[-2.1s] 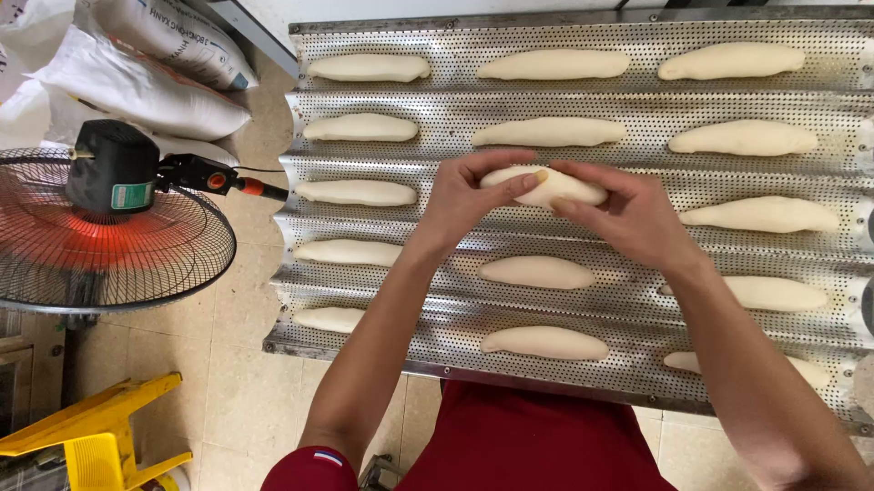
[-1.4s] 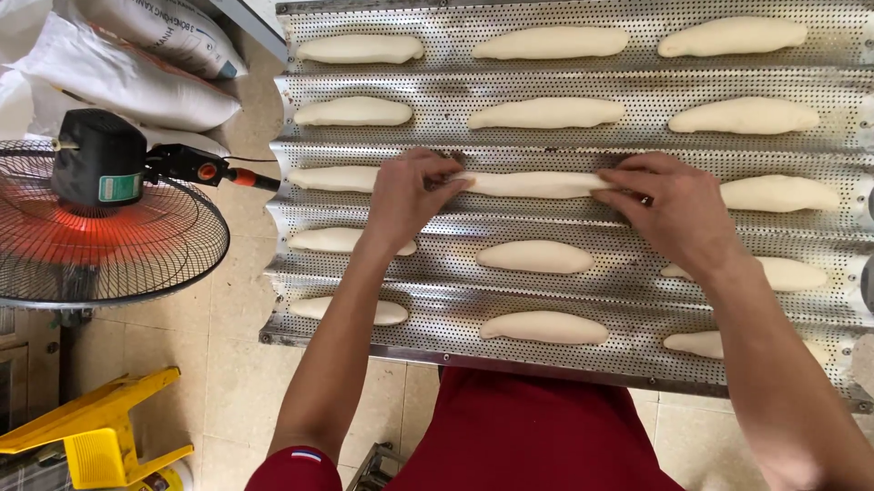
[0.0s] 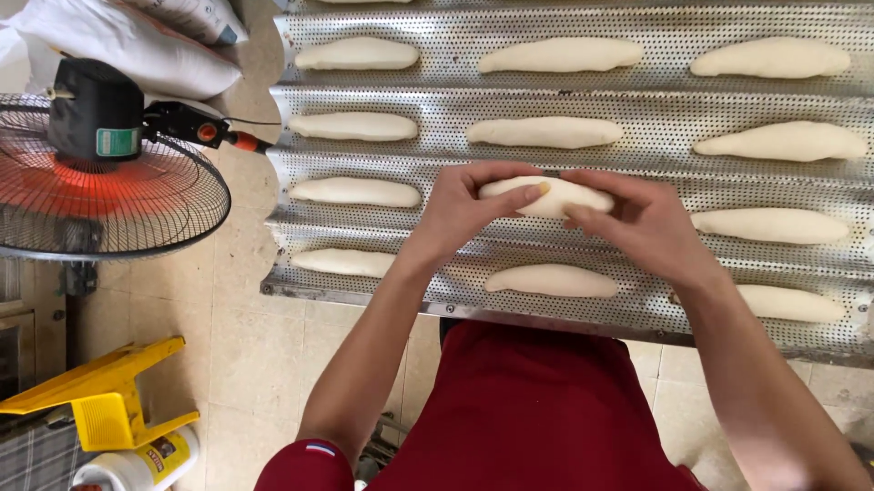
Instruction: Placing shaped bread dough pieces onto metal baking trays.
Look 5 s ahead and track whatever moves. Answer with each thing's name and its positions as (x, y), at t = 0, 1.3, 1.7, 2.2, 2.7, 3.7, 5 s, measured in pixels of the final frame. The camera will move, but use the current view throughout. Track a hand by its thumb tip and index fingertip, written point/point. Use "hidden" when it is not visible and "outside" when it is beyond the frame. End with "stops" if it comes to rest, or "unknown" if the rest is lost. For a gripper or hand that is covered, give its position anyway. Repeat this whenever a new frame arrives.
shaped dough piece: (546, 196) (524, 202) stops
shaped dough piece: (552, 281) (492, 284) (526, 266) (509, 271) (527, 273) stops
shaped dough piece: (770, 57) (770, 57) (770, 57) (770, 57) (770, 57) (770, 57) (732, 57)
left hand: (535, 192)/(539, 174) (495, 254)/(499, 252) (532, 265)/(530, 239) (469, 260)/(474, 243) (448, 231)/(446, 212) outside (715, 17)/(700, 17)
right hand: (578, 217)/(564, 176) (501, 287)/(490, 272) (557, 287)/(557, 245) (558, 276)/(560, 252) (644, 246)/(637, 219) (734, 6)/outside (707, 75)/(691, 57)

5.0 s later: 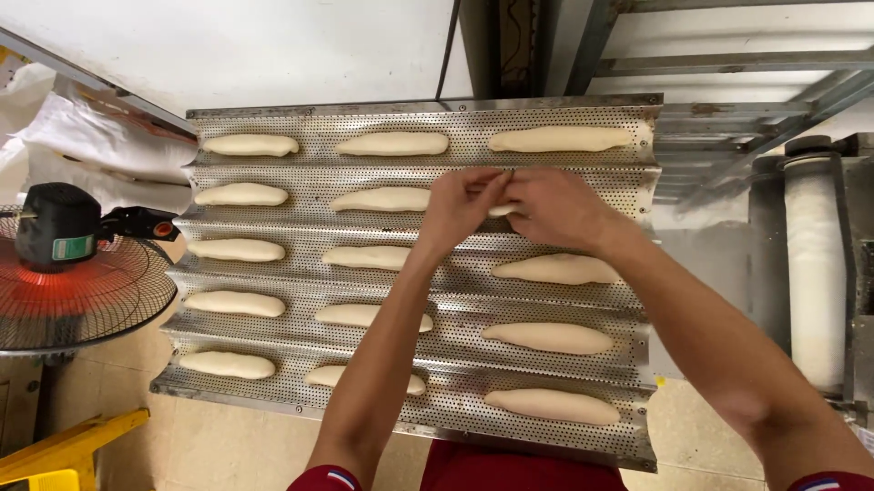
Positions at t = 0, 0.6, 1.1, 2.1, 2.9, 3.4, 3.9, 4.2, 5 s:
shaped dough piece: (516, 207) (562, 185) (560, 203) stops
shaped dough piece: (548, 337) (548, 337) (548, 337) (548, 337) (548, 337) (548, 337) (561, 343) (571, 334) (552, 327)
left hand: (505, 177)/(506, 171) (555, 179)/(553, 165) (514, 196)/(511, 190) (558, 262)/(552, 250) (519, 262)/(513, 252) (486, 280)/(481, 266) (553, 341)/(550, 327) (558, 331)/(560, 312) (490, 349)/(483, 329)
right hand: (508, 216)/(497, 202) (586, 205)/(581, 171) (619, 209)/(616, 186) (581, 289)/(575, 247) (609, 282)/(608, 258) (540, 343)/(535, 320) (577, 369)/(568, 329) (608, 361)/(601, 320) (590, 394)/(587, 368)

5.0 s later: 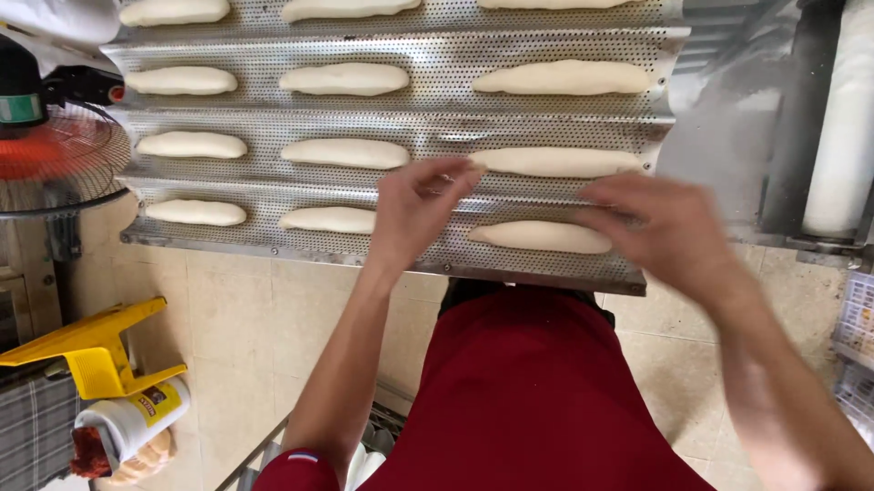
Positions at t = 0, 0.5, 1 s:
left hand: (476, 178)/(469, 163) (525, 225)/(523, 217) (505, 225)/(510, 215)
right hand: (586, 219)/(584, 193) (537, 259)/(536, 221) (580, 246)/(580, 209)

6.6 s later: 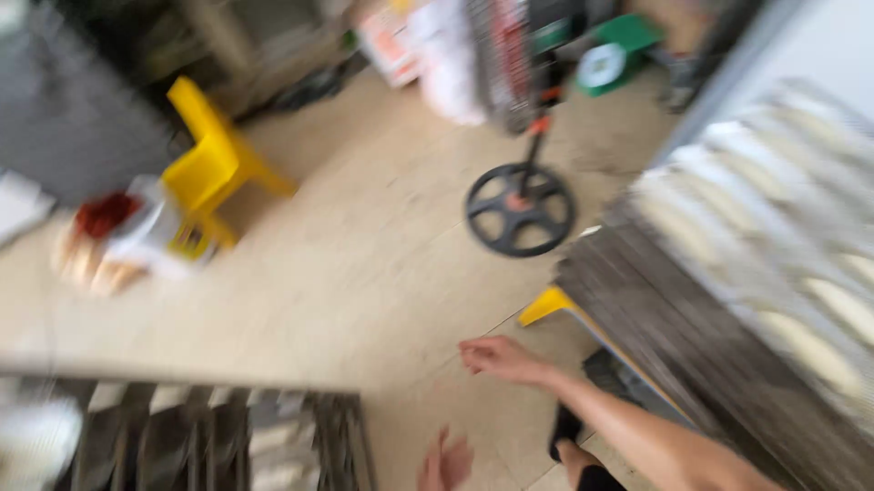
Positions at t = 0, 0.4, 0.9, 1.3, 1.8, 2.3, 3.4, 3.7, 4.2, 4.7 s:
left hand: (443, 419)/(457, 407) (776, 259)/(786, 262) outside outside outside outside outside outside outside outside
right hand: (470, 358)/(461, 349) outside outside outside outside outside outside outside outside outside

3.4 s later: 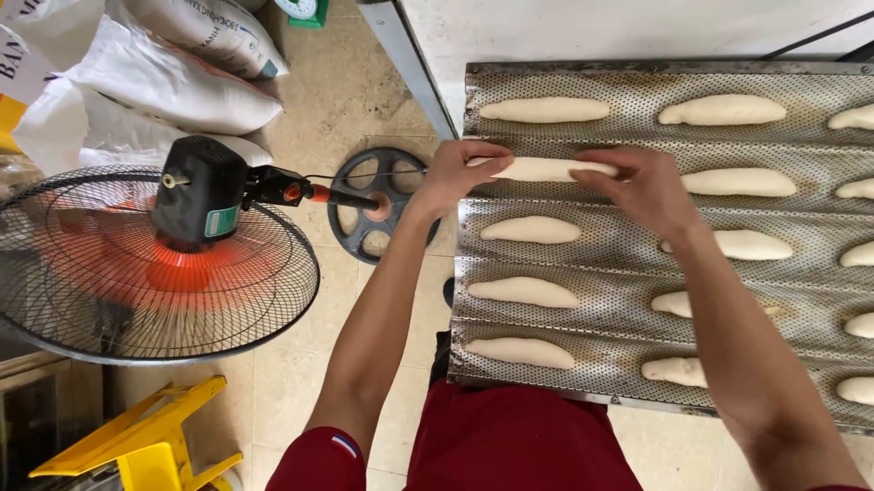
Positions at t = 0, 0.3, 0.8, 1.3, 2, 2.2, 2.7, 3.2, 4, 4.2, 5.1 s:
shaped dough piece: (542, 169) (545, 171) (530, 155) stops
shaped dough piece: (530, 229) (530, 229) (520, 228) (530, 215) (525, 220) (524, 209) stops
shaped dough piece: (524, 292) (524, 292) (524, 292) (524, 292) (524, 292) (524, 292) (525, 271) (534, 270) (523, 270) stops
shaped dough piece: (519, 352) (519, 352) (519, 352) (519, 352) (519, 352) (519, 352) (519, 352) (519, 352) (481, 330) (519, 339) (520, 323)
left hand: (510, 159)/(513, 153) (501, 170)/(487, 159) (514, 201)/(521, 204) (519, 213)/(522, 197) (481, 224)/(471, 213) (478, 242)/(476, 226) (514, 264)/(514, 258) (499, 267)/(503, 256) (471, 323)/(473, 309) (502, 319)/(511, 323) (483, 317)/(472, 307)
right hand: (579, 182)/(575, 159) (601, 183)/(605, 161) (517, 241)/(510, 216) (557, 227)/(553, 202) (579, 234)/(583, 215) (517, 276)/(512, 256) (527, 295)/(523, 260) (570, 285)/(570, 262) (482, 351)/(472, 335) (506, 366)/(496, 341) (574, 337)/(575, 319)

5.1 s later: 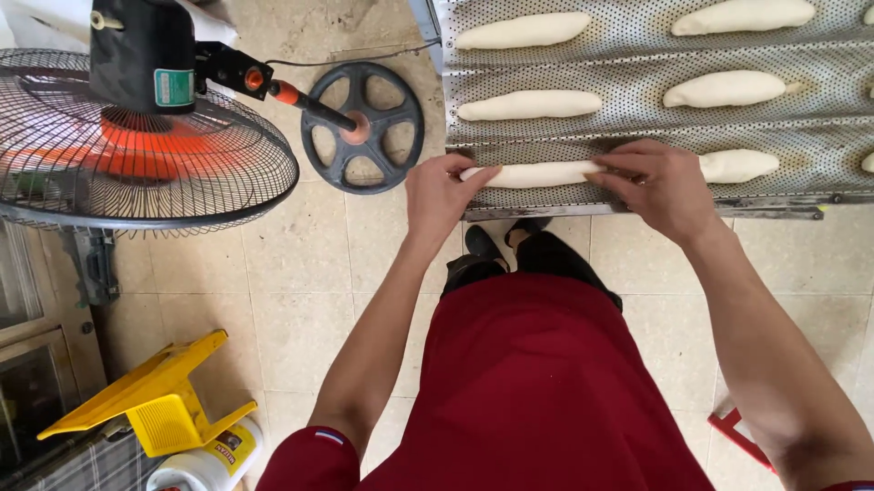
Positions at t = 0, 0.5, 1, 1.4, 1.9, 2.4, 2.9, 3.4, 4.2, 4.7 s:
shaped dough piece: (743, 15) (743, 15) (743, 15) (743, 15) (743, 15) (743, 15) (743, 15) (743, 15) (717, 27) (758, 6)
left hand: (496, 173)/(482, 170) (518, 72)/(512, 78) outside outside outside outside outside outside outside outside
right hand: (595, 179)/(594, 161) (679, 53)/(674, 34) outside outside outside outside outside outside (726, 37)/(713, 20) (815, 19)/outside

